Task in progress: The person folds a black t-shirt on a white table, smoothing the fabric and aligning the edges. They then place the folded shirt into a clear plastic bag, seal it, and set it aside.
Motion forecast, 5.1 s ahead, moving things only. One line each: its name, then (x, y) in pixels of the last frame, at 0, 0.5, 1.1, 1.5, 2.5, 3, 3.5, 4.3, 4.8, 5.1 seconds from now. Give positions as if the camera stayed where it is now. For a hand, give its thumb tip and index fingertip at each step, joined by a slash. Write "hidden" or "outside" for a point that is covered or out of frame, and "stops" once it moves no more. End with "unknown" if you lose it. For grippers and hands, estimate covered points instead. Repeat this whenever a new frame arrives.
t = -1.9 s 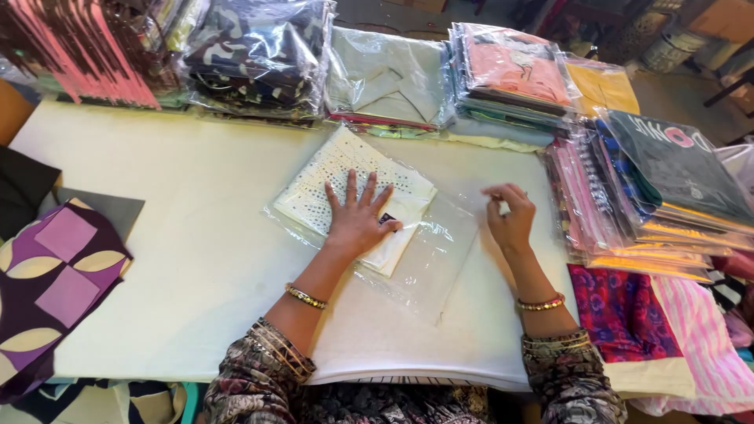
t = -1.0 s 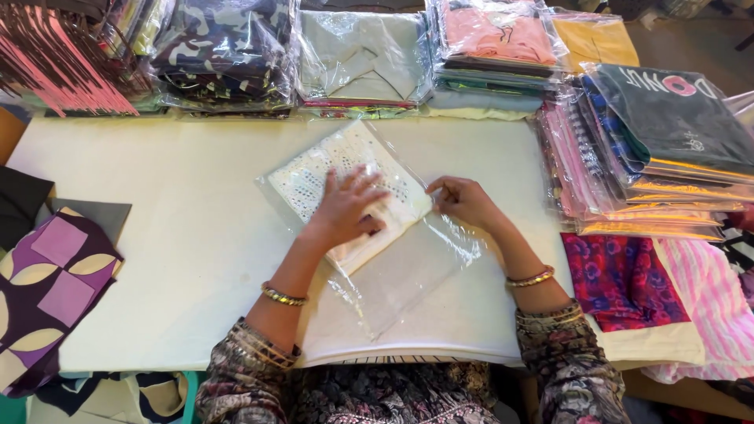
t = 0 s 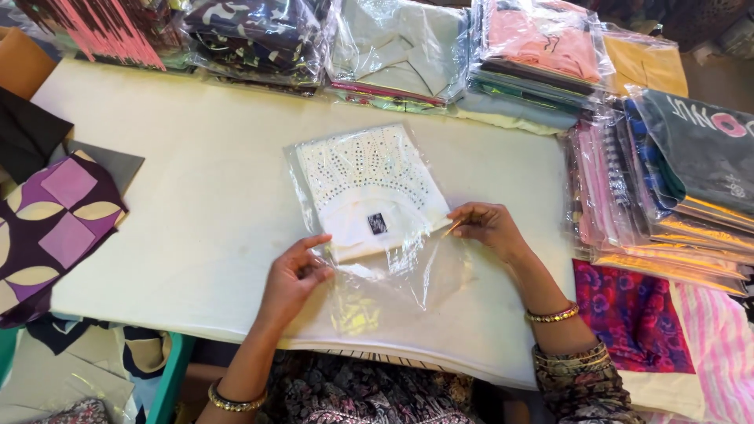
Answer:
white studded shirt in clear plastic bag: (370, 192) (372, 191) (376, 209) (374, 211) (373, 210) (393, 206) (391, 207) (392, 195) stops
left hand: (334, 274)/(330, 236) (304, 240)/(311, 225) (329, 239)/(330, 226) (394, 211)/(398, 167) (394, 218)/(399, 169) (412, 212)/(421, 164) (350, 281)/(386, 240) (324, 245)/(331, 215) (340, 235)/(337, 198) (340, 236)/(344, 203)
right hand: (456, 236)/(450, 220) (457, 228)/(455, 221) (442, 277)/(422, 255) (404, 284)/(386, 250) (411, 278)/(390, 249) (417, 271)/(398, 259) (439, 278)/(395, 245) (448, 237)/(442, 233) (467, 239)/(466, 205) (471, 243)/(461, 199)

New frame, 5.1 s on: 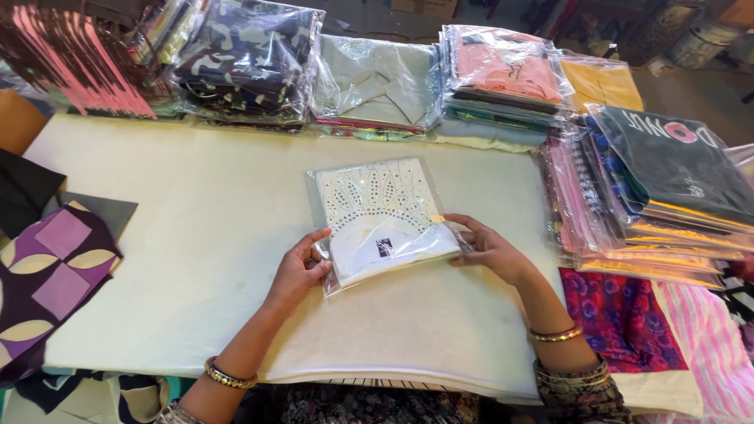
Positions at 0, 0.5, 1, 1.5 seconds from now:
white studded shirt in clear plastic bag: (379, 221) (381, 220) (454, 86) (501, 56)
left hand: (329, 264)/(330, 232) (337, 260)/(335, 229) (388, 139)/(399, 105) (461, 55)/(467, 41)
right hand: (456, 259)/(442, 218) (438, 249)/(435, 220) (523, 153)/(527, 118) (557, 79)/(564, 61)

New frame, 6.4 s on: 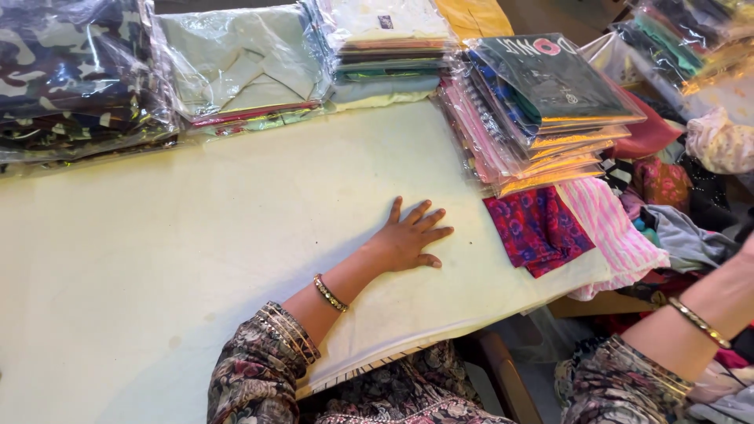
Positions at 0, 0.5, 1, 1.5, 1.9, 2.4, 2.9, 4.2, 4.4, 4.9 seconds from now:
black printed t-shirt: hidden (290, 225) (282, 240) (295, 233) (302, 235) (297, 227) (300, 226) (294, 220) (296, 215) (254, 222)
left hand: (441, 266)/(449, 229) (203, 157)/(249, 136) (178, 217)/(171, 178) (188, 203)/(182, 191) (238, 239)/(232, 223) (238, 313)/(232, 267) (173, 267)/(155, 272) (183, 276)/(131, 257) (173, 263)/(143, 240) outside

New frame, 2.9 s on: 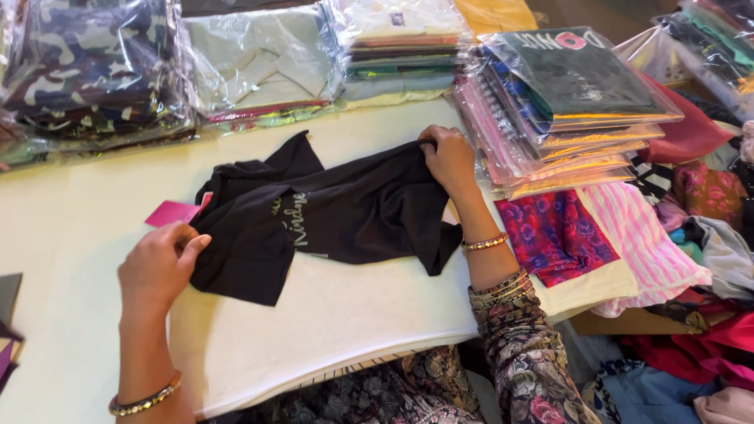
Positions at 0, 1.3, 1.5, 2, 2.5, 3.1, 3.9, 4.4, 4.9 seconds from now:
black printed t-shirt: (326, 214) (321, 207) (323, 203) (283, 196) (228, 186) (187, 78) (289, 204) (282, 208) (281, 210)
left hand: (209, 241)/(193, 244) (217, 252)/(175, 229) (210, 238)/(186, 215) outside unknown
right hand: (424, 146)/(423, 140) (445, 108)/(448, 104) (442, 111)/(446, 106) (563, 78)/(573, 68) (684, 61)/(685, 34) (538, 52)/(545, 45) (454, 169)/(452, 156) (442, 190)/(435, 162) (445, 193)/(440, 164)

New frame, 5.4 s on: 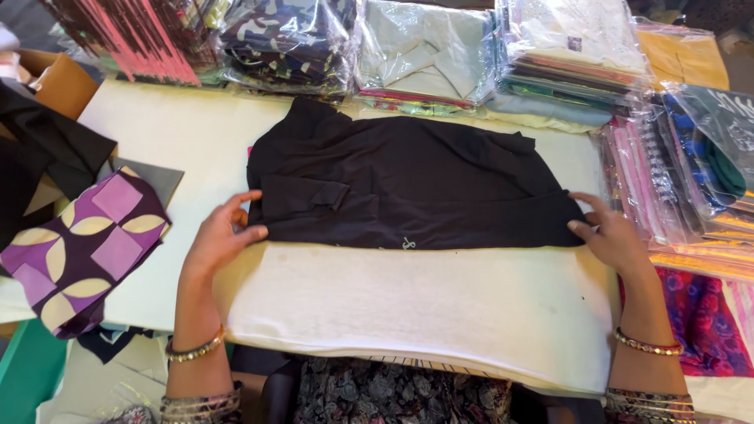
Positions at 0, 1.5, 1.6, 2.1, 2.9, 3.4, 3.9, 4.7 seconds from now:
black printed t-shirt: (406, 186) (396, 200) (397, 198) (410, 197) (390, 205) (406, 203) (406, 198) (395, 222)
left hand: (267, 235)/(258, 197) (266, 231)/(280, 213) (273, 216)/(275, 210) (278, 218)/(285, 193) (258, 214)/(267, 186) (318, 118)/(291, 98) (288, 87)/(281, 83) (237, 164)/(250, 151)
right hand: (572, 227)/(576, 195) (428, 256)/(413, 219) (409, 255)/(393, 225) (412, 258)/(399, 231) (497, 167)/(494, 158) (520, 151)/(524, 138) (544, 108)/(547, 106) (542, 174)/(545, 164)

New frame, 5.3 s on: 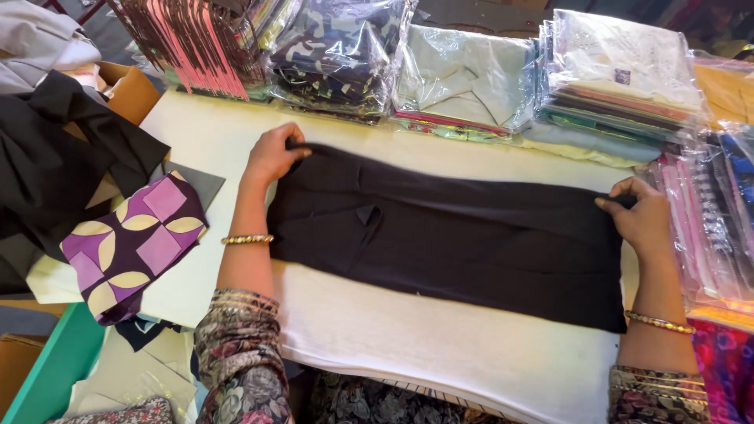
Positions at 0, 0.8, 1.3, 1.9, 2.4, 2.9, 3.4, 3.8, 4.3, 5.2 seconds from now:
black printed t-shirt: (448, 238) (437, 211) (445, 212) (437, 210) (435, 210) (436, 209) (443, 210) stops
left hand: (309, 154)/(299, 143) (335, 174)/(328, 146) (338, 169)/(340, 160) (384, 209)/(395, 193) (398, 218)/(393, 208) (307, 146)/(311, 139) (322, 192)/(329, 164) (336, 153)/(335, 149) (340, 145)/(339, 138) (336, 142)/(338, 133)
right hand: (598, 200)/(613, 199) (596, 242)/(584, 212) (620, 230)/(617, 223) (591, 272)/(594, 259) (601, 249)/(604, 238) (514, 239)/(519, 204) (520, 235)/(524, 203) (480, 236)/(473, 217) (342, 241)/(334, 213) (345, 187)/(344, 175)

